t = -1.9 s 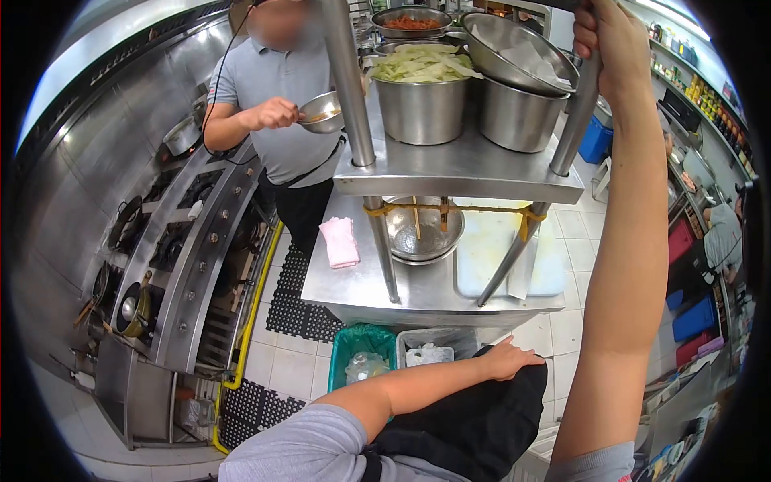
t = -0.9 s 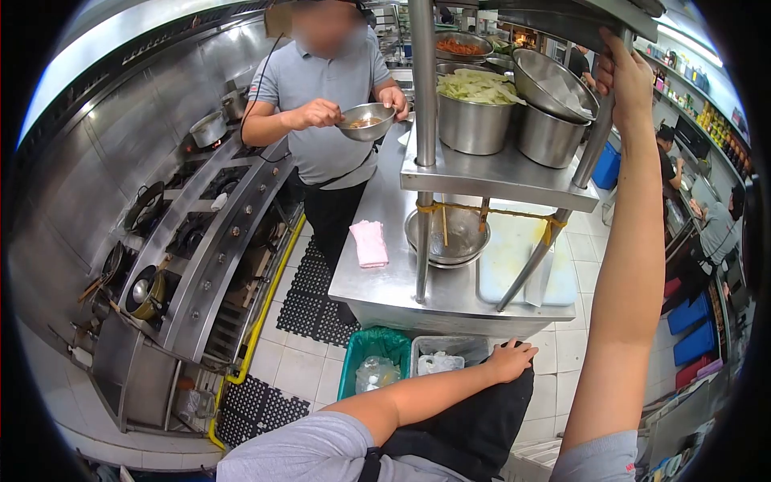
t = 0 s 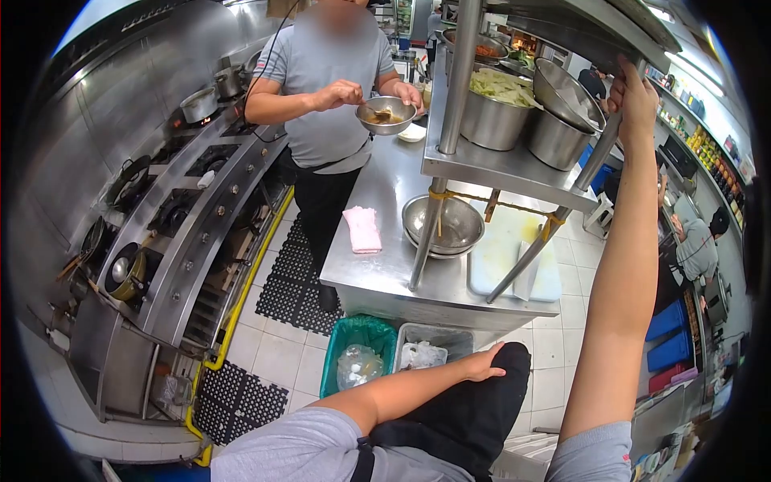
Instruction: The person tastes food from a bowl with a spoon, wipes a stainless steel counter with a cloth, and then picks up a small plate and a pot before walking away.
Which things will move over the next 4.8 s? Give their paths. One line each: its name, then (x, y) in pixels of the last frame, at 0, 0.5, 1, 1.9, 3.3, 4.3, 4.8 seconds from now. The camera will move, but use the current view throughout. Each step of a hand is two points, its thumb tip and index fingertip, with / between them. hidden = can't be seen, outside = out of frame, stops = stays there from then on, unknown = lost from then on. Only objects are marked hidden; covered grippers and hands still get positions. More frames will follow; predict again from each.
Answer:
small steel bowl: (385, 116) (380, 118) (364, 84) (366, 44) (357, 64) (372, 92) (378, 94)
metal spoon: (371, 107) (416, 120) hidden hidden hidden (341, 85) (339, 95)
left hand: (503, 373)/(501, 343) (382, 431)/(385, 431) (346, 423)/(349, 416) (475, 351)/(474, 350) (341, 439)/(340, 440) (351, 435)/(354, 434) (387, 449)/(390, 447)

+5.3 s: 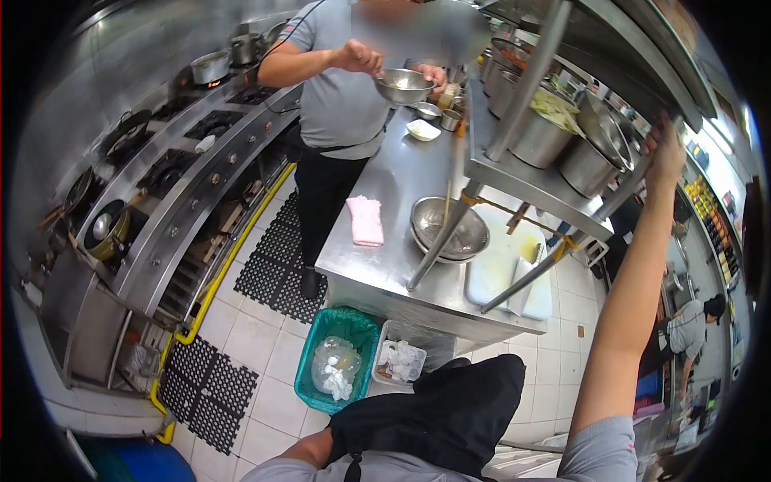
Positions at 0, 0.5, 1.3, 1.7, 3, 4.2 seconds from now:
small steel bowl: (404, 87) (402, 89) (397, 65) (393, 43) (411, 83) (407, 85)
metal spoon: (385, 78) (399, 79) (394, 43) hidden (446, 82) hidden
left hand: (355, 460)/(356, 456) (353, 452)/(354, 447) (354, 440)/(355, 432) (363, 421)/(365, 413) (317, 412)/(320, 400) (316, 428)/(320, 415)

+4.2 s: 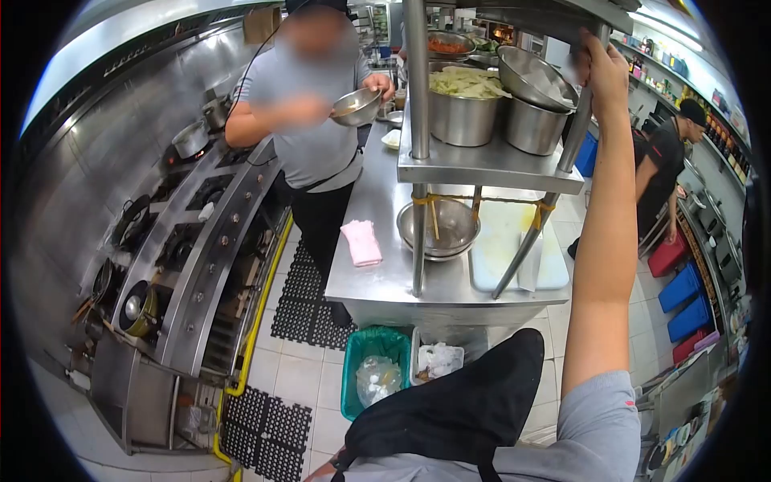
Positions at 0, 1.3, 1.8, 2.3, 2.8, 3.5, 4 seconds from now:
small steel bowl: (357, 107) (336, 87) (334, 63) (336, 68) (345, 94) (383, 190) (397, 193)
metal spoon: hidden (320, 80) (336, 65) (358, 47) (351, 80) hidden hidden
pink folded cloth: (361, 242) (361, 242) (361, 242) (361, 242) (361, 242) (361, 242) (388, 258)
left hand: (358, 443)/(360, 430) (382, 418)/(389, 403) (381, 376)/(394, 362) (373, 354)/(387, 339) (364, 340)/(379, 323) (367, 313)/(385, 294) (371, 286)/(391, 266)

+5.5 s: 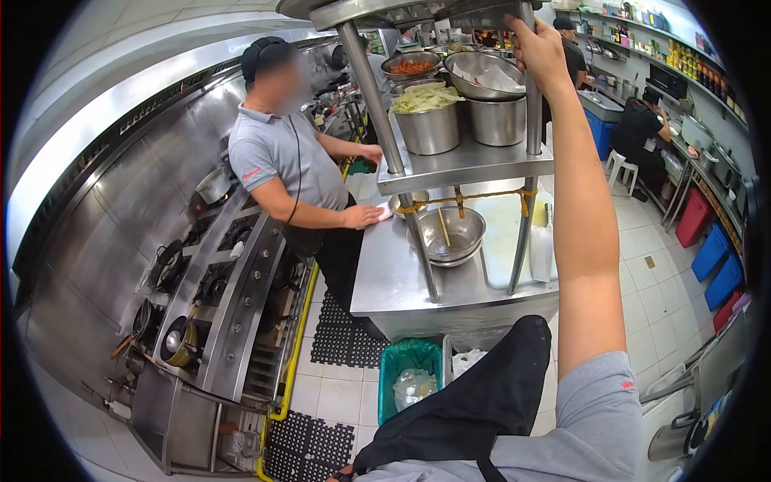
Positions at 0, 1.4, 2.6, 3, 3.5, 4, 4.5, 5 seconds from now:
pink folded cloth: (381, 212) (371, 228) (377, 194) (375, 192) (366, 188) (367, 186) (369, 193) (359, 221)
left hand: (370, 297)/(387, 282) (364, 304)/(376, 289) (378, 308)/(385, 294) (379, 311)/(384, 296) (380, 288)/(383, 273) (382, 291)/(386, 278) (378, 306)/(382, 293) (364, 304)/(366, 291)

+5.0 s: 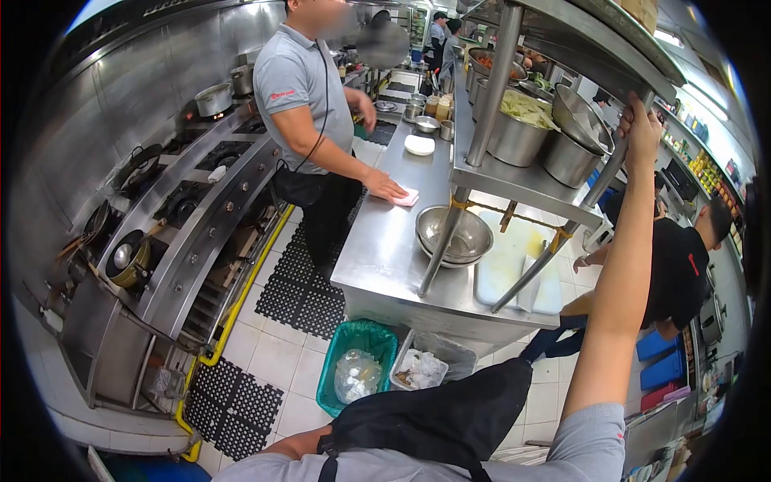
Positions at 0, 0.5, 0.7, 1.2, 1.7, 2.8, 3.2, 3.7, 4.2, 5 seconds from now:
pink folded cloth: (402, 196) (388, 206) (383, 206) (377, 207) (379, 202) (385, 202) stops
left hand: (358, 280)/(365, 267) (359, 284)/(366, 271) (358, 283)/(364, 271) (348, 274)/(353, 261) (368, 268)/(372, 256) (357, 262)/(361, 251) (361, 268)/(364, 257) (358, 267)/(361, 257) (357, 255)/(360, 245) (359, 248)/(360, 239)

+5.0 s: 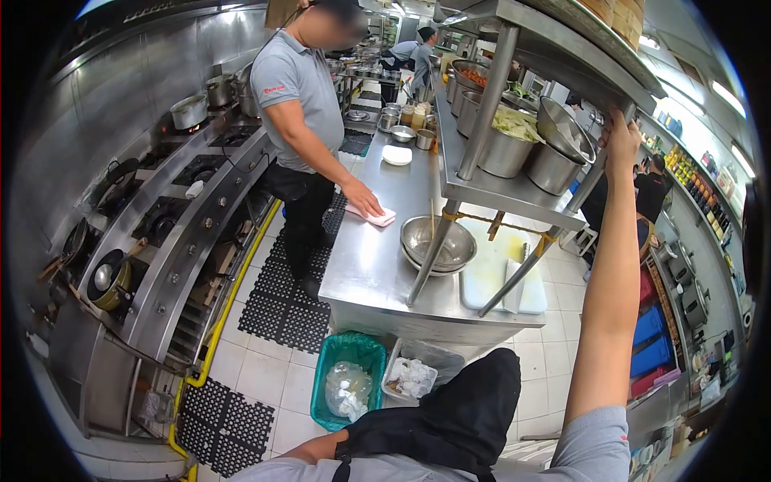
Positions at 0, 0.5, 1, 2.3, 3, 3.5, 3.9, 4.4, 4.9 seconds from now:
pink folded cloth: (376, 216) (390, 217) (378, 215) (367, 209) (367, 209) (370, 215) (362, 269) (357, 296) (350, 300)
small white plate: (396, 155) (396, 155) (396, 155) (378, 157) (308, 186) (270, 229) (268, 260) (249, 299) (194, 378)
left hand: (347, 262)/(348, 253) (331, 258)/(333, 249) (344, 275)/(345, 267) (332, 275)/(331, 268) (301, 291)/(298, 285) (287, 293)/(284, 288) (304, 289)/(302, 285) (291, 295)/(288, 290) (263, 335)/(259, 332)

